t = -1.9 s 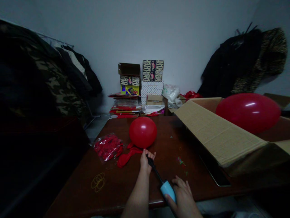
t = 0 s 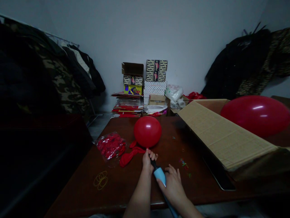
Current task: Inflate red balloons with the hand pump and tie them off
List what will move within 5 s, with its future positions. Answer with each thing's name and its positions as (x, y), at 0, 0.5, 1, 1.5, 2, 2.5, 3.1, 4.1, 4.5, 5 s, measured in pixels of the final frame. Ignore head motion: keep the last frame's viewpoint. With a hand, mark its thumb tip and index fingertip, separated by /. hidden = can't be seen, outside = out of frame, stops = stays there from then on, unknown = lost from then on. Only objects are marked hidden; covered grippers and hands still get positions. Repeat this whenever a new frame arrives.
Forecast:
inflated red balloon: (147, 132) (146, 133) (146, 133) (147, 131) (143, 133) (153, 134) (149, 132) stops
blue and black hand pump: (161, 178) (175, 201) (179, 208) (160, 177) (169, 190) (179, 205) (161, 177) (178, 207) (162, 179) (163, 182)
right hand: (160, 178)/(162, 174) (175, 211)/(177, 201) unknown

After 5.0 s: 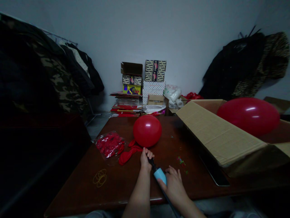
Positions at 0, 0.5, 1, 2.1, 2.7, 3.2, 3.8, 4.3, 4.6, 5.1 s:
blue and black hand pump: (161, 179) (179, 205) (168, 190) (179, 206) (165, 184) (161, 176) (180, 206) (168, 191) (158, 173) (166, 185)
right hand: (160, 178)/(163, 175) (178, 211)/(180, 203) (168, 192)/(170, 186) (178, 214)/(181, 203) (164, 185)/(167, 181) (159, 176)/(163, 172) (179, 216)/(181, 205) (167, 193)/(170, 187) (157, 171)/(160, 170) (164, 187)/(168, 181)

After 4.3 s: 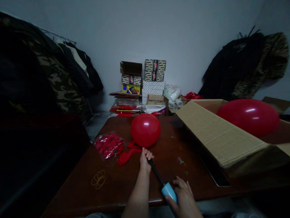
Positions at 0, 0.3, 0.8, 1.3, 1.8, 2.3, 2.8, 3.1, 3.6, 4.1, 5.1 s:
blue and black hand pump: (169, 192) (158, 174) (166, 186) (180, 207) (161, 181) (160, 179) (178, 206) (178, 206) (159, 176) (162, 182) (165, 185)
right hand: (168, 195)/(170, 188) (157, 172)/(160, 171) (164, 188)/(168, 182) (180, 216)/(183, 207) (160, 180)/(163, 175) (158, 177)/(162, 173) (177, 212)/(180, 201) (177, 211)/(178, 202) (157, 173)/(160, 171) (161, 183)/(165, 178) (163, 184)/(166, 179)

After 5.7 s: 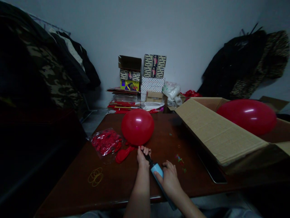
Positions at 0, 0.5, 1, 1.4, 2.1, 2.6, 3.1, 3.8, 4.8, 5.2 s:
inflated red balloon: (138, 127) (141, 127) (146, 127) (140, 127) (143, 127) stops
blue and black hand pump: (159, 174) (181, 204) (164, 182) (159, 174) (178, 200) (162, 178) (159, 175) (178, 201) (161, 178) (177, 199)
right hand: (157, 171)/(161, 168) (179, 210)/(181, 202) (163, 180)/(166, 178) (157, 171)/(160, 169) (177, 207)/(180, 198) (160, 177)/(164, 174) (157, 175)/(161, 170) (178, 210)/(180, 200) (160, 178)/(163, 174) (177, 207)/(179, 197)

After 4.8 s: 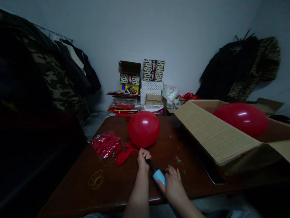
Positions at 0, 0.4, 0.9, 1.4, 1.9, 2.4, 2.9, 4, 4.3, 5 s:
blue and black hand pump: (160, 179) (176, 200) (171, 195) (158, 175) (170, 193) (176, 200) (158, 174) (174, 202) (162, 184) (160, 180)
right hand: (159, 179)/(163, 176) (176, 208)/(178, 199) (170, 199)/(173, 191) (156, 172)/(159, 169) (169, 197)/(173, 190) (176, 207)/(179, 200) (157, 173)/(160, 170) (173, 207)/(175, 199) (161, 183)/(164, 179) (159, 180)/(163, 177)

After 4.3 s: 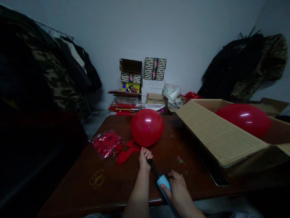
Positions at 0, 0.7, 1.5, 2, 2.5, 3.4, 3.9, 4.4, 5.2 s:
blue and black hand pump: (164, 185) (162, 181) (174, 200) (159, 175) (168, 190) (161, 181) (159, 175) (179, 204) (161, 178)
right hand: (163, 184)/(166, 180) (161, 181)/(165, 178) (173, 204)/(176, 196) (156, 172)/(160, 169) (167, 197)/(170, 186) (159, 182)/(163, 177) (156, 172)/(160, 169) (177, 210)/(179, 199) (159, 178)/(163, 173)

